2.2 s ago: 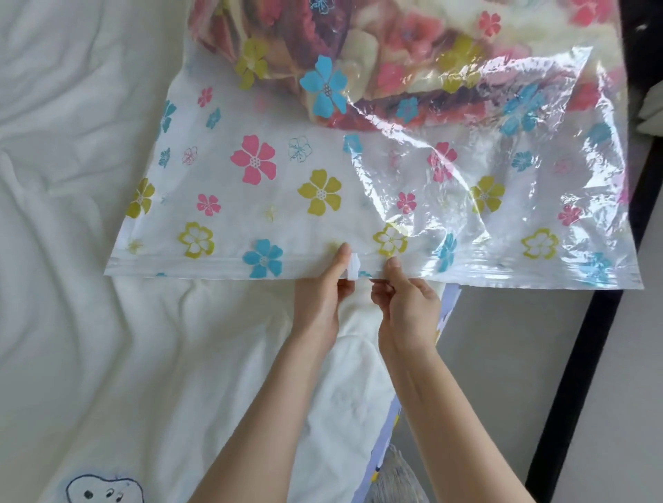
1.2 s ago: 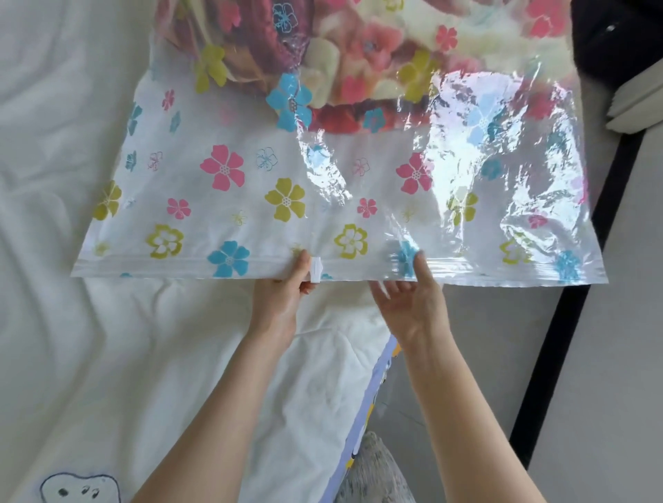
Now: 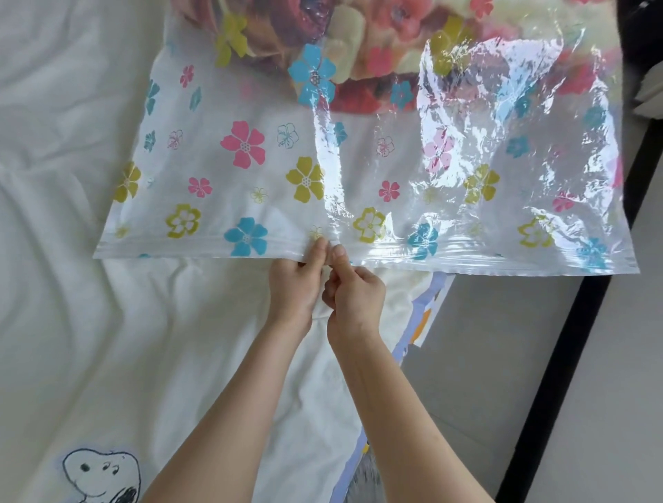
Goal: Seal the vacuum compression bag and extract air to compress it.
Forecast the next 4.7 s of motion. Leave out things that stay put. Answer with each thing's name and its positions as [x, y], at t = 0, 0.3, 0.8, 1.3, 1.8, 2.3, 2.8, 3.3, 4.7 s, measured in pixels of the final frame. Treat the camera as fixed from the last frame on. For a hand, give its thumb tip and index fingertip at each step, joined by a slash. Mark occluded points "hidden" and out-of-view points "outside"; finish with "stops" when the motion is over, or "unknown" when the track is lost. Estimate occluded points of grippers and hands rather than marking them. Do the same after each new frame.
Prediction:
clear flower-print vacuum bag with blanket: [381, 119] [379, 120] [379, 119] [380, 116] [377, 119] [383, 119] [397, 113] [399, 121] [404, 131]
small white slider clip: [335, 253] [347, 255] [375, 254] [376, 252] [376, 252] [376, 252] [378, 249] [379, 253] [389, 259]
left hand: [320, 240]/[328, 259] [321, 242]/[323, 257] [325, 238]/[317, 256] [331, 236]/[331, 240] [343, 242]/[341, 251] [324, 240]/[319, 243] [370, 237]/[383, 262] [366, 240]/[366, 271] [372, 251]/[386, 266]
right hand: [332, 247]/[340, 275] [340, 250]/[343, 268] [368, 249]/[365, 258] [417, 240]/[412, 252] [385, 248]/[382, 257] [385, 246]/[380, 257] [371, 246]/[367, 267] [409, 248]/[414, 267] [377, 259]/[382, 284]

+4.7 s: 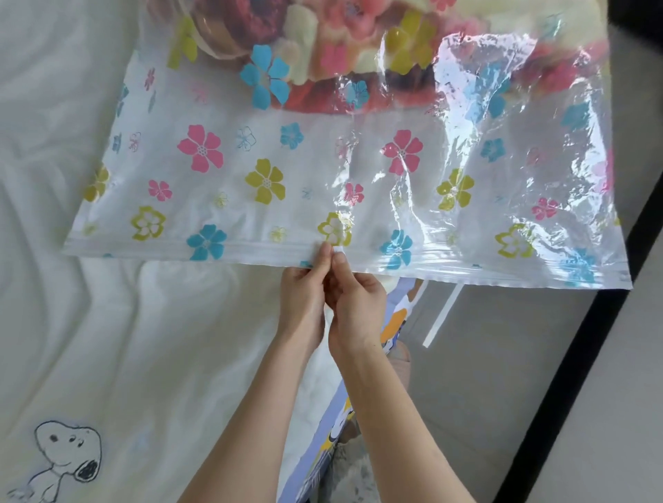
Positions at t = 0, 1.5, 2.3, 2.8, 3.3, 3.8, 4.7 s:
clear flower-print vacuum bag with blanket: [357, 124] [356, 119] [354, 116] [347, 127] [343, 138] [345, 132] [347, 134]
small white slider clip: [338, 255] [379, 263] [379, 263] [379, 263] [379, 263] [379, 263] [365, 267]
left hand: [329, 246]/[340, 262] [345, 245]/[353, 253] [360, 242]/[367, 237] [353, 245]/[358, 242] [351, 254]/[356, 254] [348, 255]/[350, 255] [347, 258]/[359, 283]
right hand: [333, 256]/[333, 280] [455, 258]/[451, 269] [501, 252]/[507, 270] [478, 264]/[479, 271] [467, 272]/[479, 274] [476, 261]/[469, 264] [361, 272]/[349, 292]

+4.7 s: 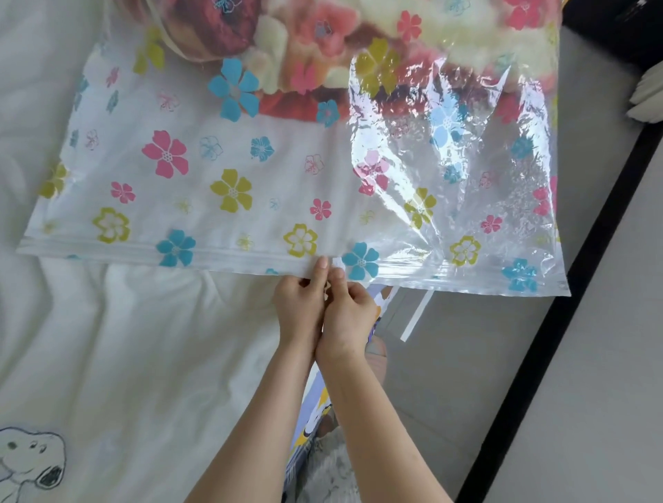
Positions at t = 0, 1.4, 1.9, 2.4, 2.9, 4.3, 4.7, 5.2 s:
small white slider clip: [337, 268] [375, 270] [375, 270] [376, 268] [376, 267] [377, 270] [381, 271] [398, 274]
left hand: [322, 257]/[332, 282] [342, 262]/[348, 270] [360, 268]/[375, 280] [348, 260]/[364, 272] [329, 258]/[330, 257] [361, 261]/[376, 277] [366, 263]/[378, 286] [369, 261]/[357, 299]
right hand: [334, 271]/[323, 291] [386, 269]/[383, 288] [382, 270]/[381, 293] [371, 264]/[378, 293] [371, 264]/[380, 292] [368, 270]/[378, 296] [373, 265]/[371, 288] [392, 269]/[394, 290]

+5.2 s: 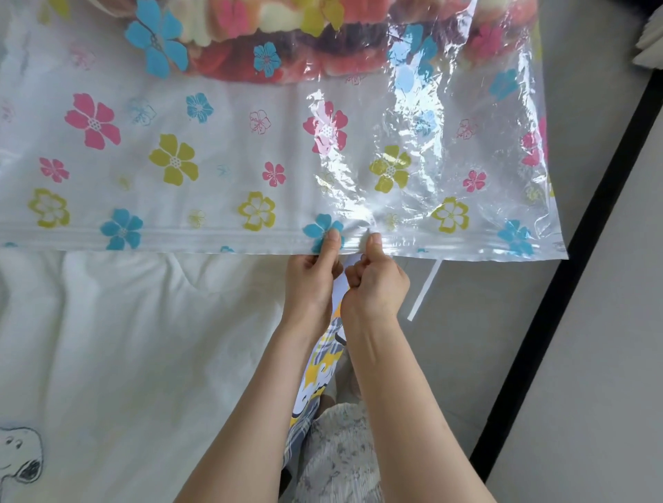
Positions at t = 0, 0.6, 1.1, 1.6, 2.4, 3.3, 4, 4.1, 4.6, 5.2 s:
clear flower-print vacuum bag with blanket: [269, 102] [271, 101] [271, 97] [271, 96] [272, 92] [286, 97] [277, 102] [276, 102] [272, 100] [214, 102]
small white slider clip: [372, 241] [383, 241] [383, 241] [383, 241] [383, 241] [384, 237] [399, 247] stops
left hand: [340, 229]/[327, 270] [362, 226]/[370, 245] [348, 231]/[363, 240] [333, 229]/[342, 234] [308, 230]/[308, 238] [368, 225]/[382, 257] [363, 232]/[376, 255] [362, 230]/[374, 248] [356, 228]/[366, 251] [325, 232]/[340, 264]
right hand: [367, 236]/[368, 258] [414, 227]/[414, 253] [416, 225]/[420, 257] [413, 228]/[415, 255] [411, 228]/[414, 258] [370, 233]/[387, 275] [391, 241]/[404, 266] [396, 242]/[409, 266] [433, 235]/[437, 260] [347, 267]/[344, 300]

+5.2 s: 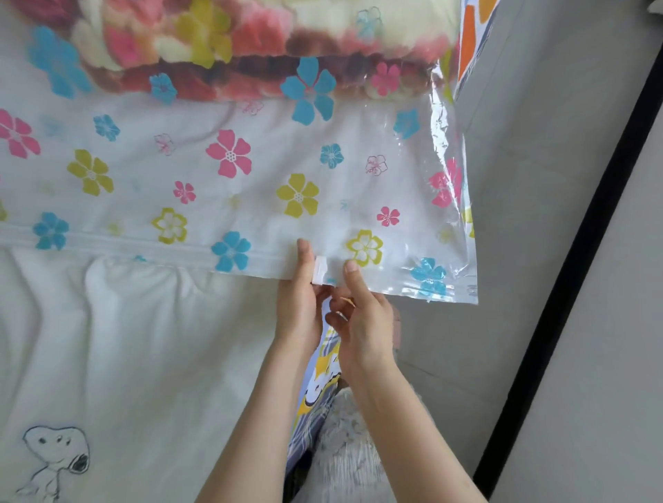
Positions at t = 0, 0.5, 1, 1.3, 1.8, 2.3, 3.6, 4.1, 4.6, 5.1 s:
clear flower-print vacuum bag with blanket: [199, 122] [196, 130] [198, 132] [201, 131] [211, 130] [212, 136] [232, 133] [233, 134] [241, 129] [249, 132]
small white slider clip: [320, 270] [322, 266] [341, 269] [346, 273] [351, 271] [362, 270] [382, 275] [413, 279] stops
left hand: [317, 234]/[336, 262] [307, 245]/[319, 270] [310, 244]/[323, 256] [312, 241]/[319, 242] [340, 260]/[354, 280] [340, 260]/[346, 278] [367, 263]/[383, 291] [368, 259]/[362, 292] [408, 265]/[411, 269] [401, 271]/[410, 287]
right hand: [342, 265]/[340, 297] [314, 262]/[307, 305] [339, 264]/[331, 299] [367, 259]/[356, 280] [348, 270]/[351, 302] [358, 272]/[365, 296] [375, 270]/[380, 299] [405, 275]/[408, 299] [444, 273]/[448, 303] [412, 278]/[410, 311]

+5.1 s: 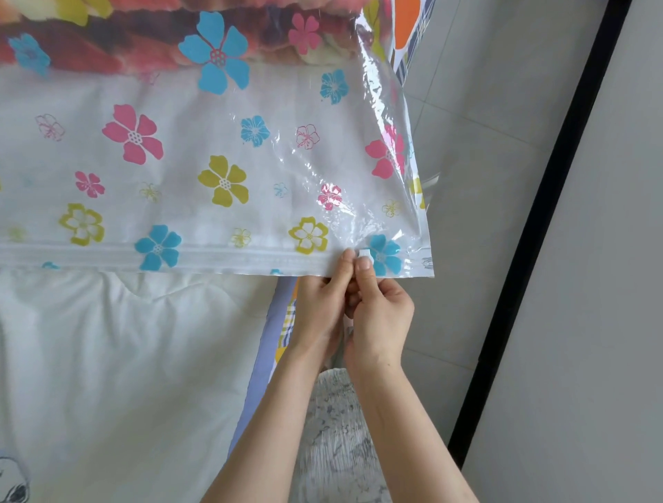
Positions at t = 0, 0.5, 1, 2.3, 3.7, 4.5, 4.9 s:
clear flower-print vacuum bag with blanket: [150, 106] [144, 108] [142, 107] [144, 102] [84, 82] [57, 42] [44, 41]
small white slider clip: [364, 257] [380, 258] [381, 257] [404, 259] hidden hidden hidden
left hand: [350, 252]/[360, 269] [350, 253]/[356, 253] [371, 252]/[382, 254] [369, 248]/[368, 245] [210, 240]/[206, 241] [7, 228]/[11, 240] outside
right hand: [360, 258]/[358, 294] [375, 256]/[373, 291] [376, 251]/[377, 281] [400, 250]/[399, 268] [336, 250]/[333, 259] [155, 235]/[150, 245] [83, 241]/[82, 243]

